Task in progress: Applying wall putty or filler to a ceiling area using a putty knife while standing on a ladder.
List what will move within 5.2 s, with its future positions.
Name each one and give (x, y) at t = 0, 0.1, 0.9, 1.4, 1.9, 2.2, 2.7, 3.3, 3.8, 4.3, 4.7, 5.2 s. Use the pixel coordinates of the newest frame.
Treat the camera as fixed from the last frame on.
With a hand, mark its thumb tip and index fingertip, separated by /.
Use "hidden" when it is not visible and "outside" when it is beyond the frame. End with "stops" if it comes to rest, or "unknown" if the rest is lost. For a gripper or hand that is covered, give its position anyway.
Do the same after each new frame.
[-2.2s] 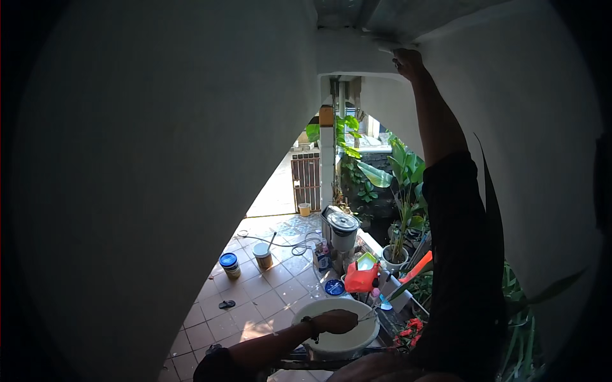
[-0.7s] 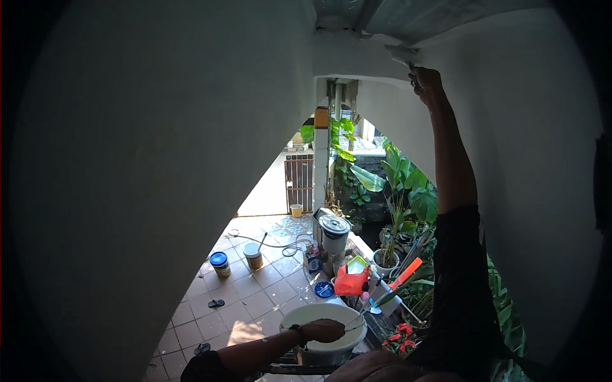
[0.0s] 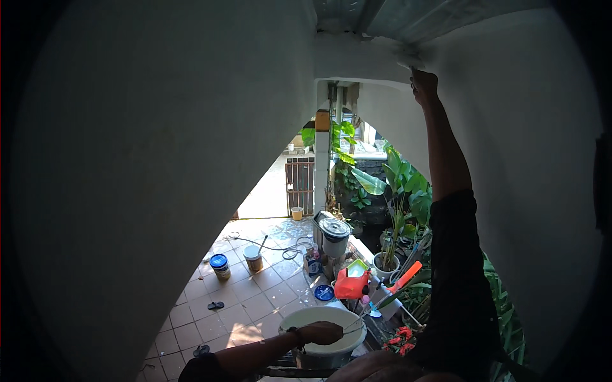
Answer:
wide paint brush: (410, 62) (403, 59) (443, 57) (424, 53) (406, 42) (392, 46) (381, 54) (424, 87) (383, 325) (349, 319) hidden hidden
left hand: (339, 337)/(334, 338) (338, 338)/(334, 339) (343, 337)/(339, 337) (344, 337)/(339, 337) (341, 336)/(336, 336) (343, 334)/(337, 335) (341, 334)/(334, 336) (336, 334)/(332, 334) (337, 327)/(332, 332) (341, 338)/(339, 342) (325, 327)/(321, 336) (333, 345)/(329, 350)
right hand: (409, 70)/(410, 76) (408, 67)/(407, 74) (425, 73)/(425, 77) (427, 63)/(429, 66) (386, 67)/(387, 68) (389, 61)/(389, 64) (382, 69)/(382, 72) (435, 117)/(431, 116) (422, 310)/(414, 306) (363, 307)/(360, 304) (316, 332)/(315, 328) (345, 330)/(343, 328)

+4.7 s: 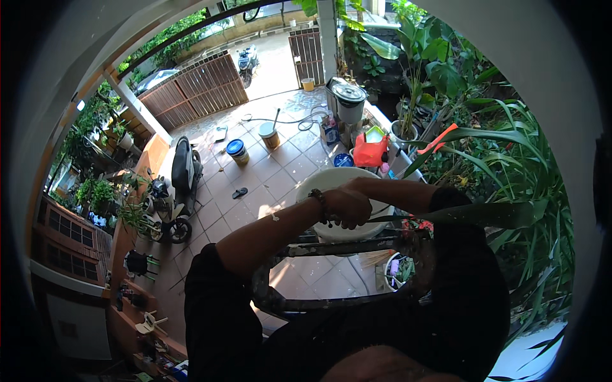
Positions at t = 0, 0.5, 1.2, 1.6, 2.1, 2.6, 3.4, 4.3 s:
wide paint brush: hidden hidden (375, 132) outside hidden outside hidden outside
white paint bucket with wire handle: (343, 204) (341, 207) (346, 210) (345, 209) (355, 209) (346, 209) (348, 209) (344, 205)
left hand: (346, 192)/(342, 203) (355, 213)/(351, 219) (354, 215)/(355, 215) (360, 214)/(359, 216) (361, 215)/(358, 218) (358, 211)/(357, 215) (357, 210)/(353, 213) (353, 215)/(351, 216)
right hand: (336, 199)/(335, 194) (367, 194)/(365, 192) (393, 141)/(386, 137) outside unknown

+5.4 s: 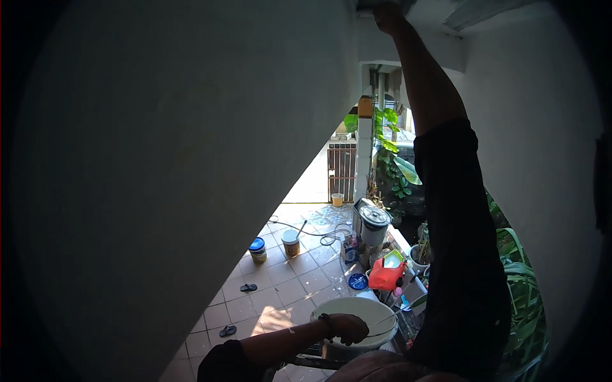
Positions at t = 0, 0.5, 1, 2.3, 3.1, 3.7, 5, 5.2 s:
wide paint brush: (367, 11) (384, 24) (374, 18) (370, 0) (415, 115) (377, 312) (376, 308) (377, 301)
white paint bucket with wire handle: (354, 328) (356, 328) (353, 328) (350, 328) (351, 331) (351, 337) (341, 344) (341, 346)
left hand: (356, 341)/(355, 341) (354, 341)/(354, 338) (348, 343)/(351, 339) (351, 339)/(353, 337) (355, 327)/(354, 328) (357, 335)/(349, 337) (363, 319)/(358, 323) (356, 327)/(353, 328)
right hand: (378, 20)/(378, 18) (393, 40)/(393, 41) (387, 31)/(390, 31) (386, 21)/(388, 22) (445, 145)/(440, 143) (403, 319)/(397, 314) (399, 319)/(393, 311) (403, 311)/(399, 305)

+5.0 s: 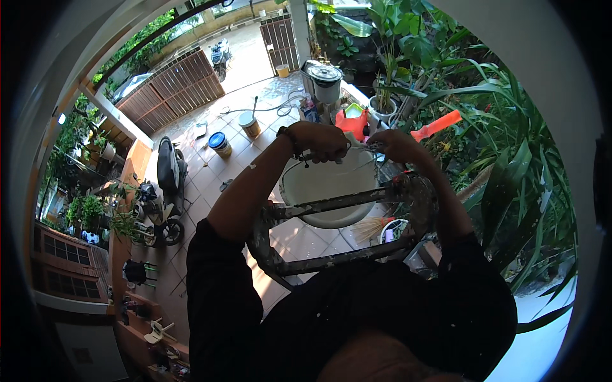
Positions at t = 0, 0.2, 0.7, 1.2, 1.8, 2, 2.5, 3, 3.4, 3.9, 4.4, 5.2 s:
wide paint brush: (353, 142) (353, 134) outside hidden hidden hidden hidden hidden hidden hidden hidden hidden
left hand: (344, 152)/(339, 158) (339, 163)/(337, 166) (336, 164)/(330, 165) (335, 164)/(330, 164) (333, 163)/(327, 162) (334, 161)/(328, 162) (337, 158)/(332, 162) (336, 161)/(329, 161) (336, 159)/(330, 161) (338, 159)/(331, 161) (337, 157)/(333, 160) (336, 154)/(331, 156)
right hand: (381, 151)/(372, 143) (383, 140)/(376, 135) outside unknown

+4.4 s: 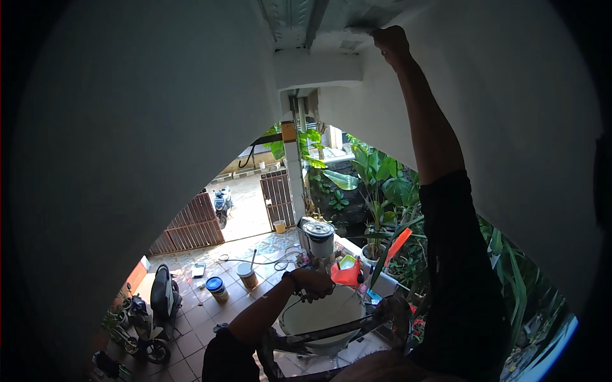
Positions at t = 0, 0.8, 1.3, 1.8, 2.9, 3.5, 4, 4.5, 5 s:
wide paint brush: (367, 31) (404, 22) outside (355, 12) (346, 36) (396, 16) (506, 0) (412, 2) outside
right hand: (375, 36)/(377, 43) (411, 60)/(406, 66) (380, 20)/(386, 17) (352, 41)/(361, 39) (351, 50)/(356, 57) (401, 32)/(395, 40) (500, 26)/(484, 22) (416, 39)/(417, 38) (464, 23)/(456, 30)

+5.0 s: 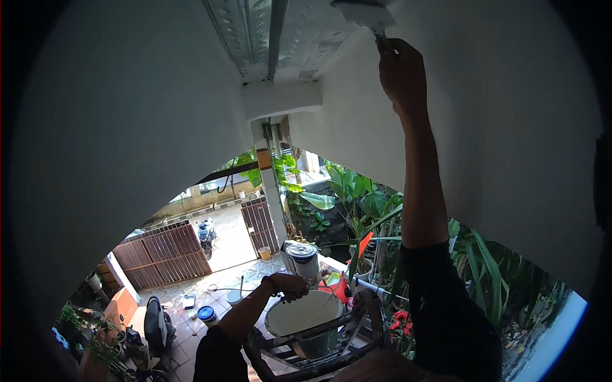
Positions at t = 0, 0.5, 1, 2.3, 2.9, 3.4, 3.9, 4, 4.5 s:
wide paint brush: (369, 16) (429, 2) (325, 64) (324, 58) (377, 37) (328, 59) (314, 75) (312, 77) (316, 84)
left hand: (304, 293)/(300, 295) (305, 292)/(301, 295) (306, 295)/(302, 297) (308, 297)/(304, 302) (309, 296)/(306, 301) (309, 299)/(305, 303) (310, 300)/(309, 305) stops
right hand: (382, 44)/(380, 51) (423, 21)/(415, 21) (329, 87)/(332, 88) (328, 71)/(331, 81) (379, 65)/(370, 64) (332, 80)/(332, 78) (316, 90)/(318, 92) (316, 90)/(317, 93) (316, 97)/(319, 101)

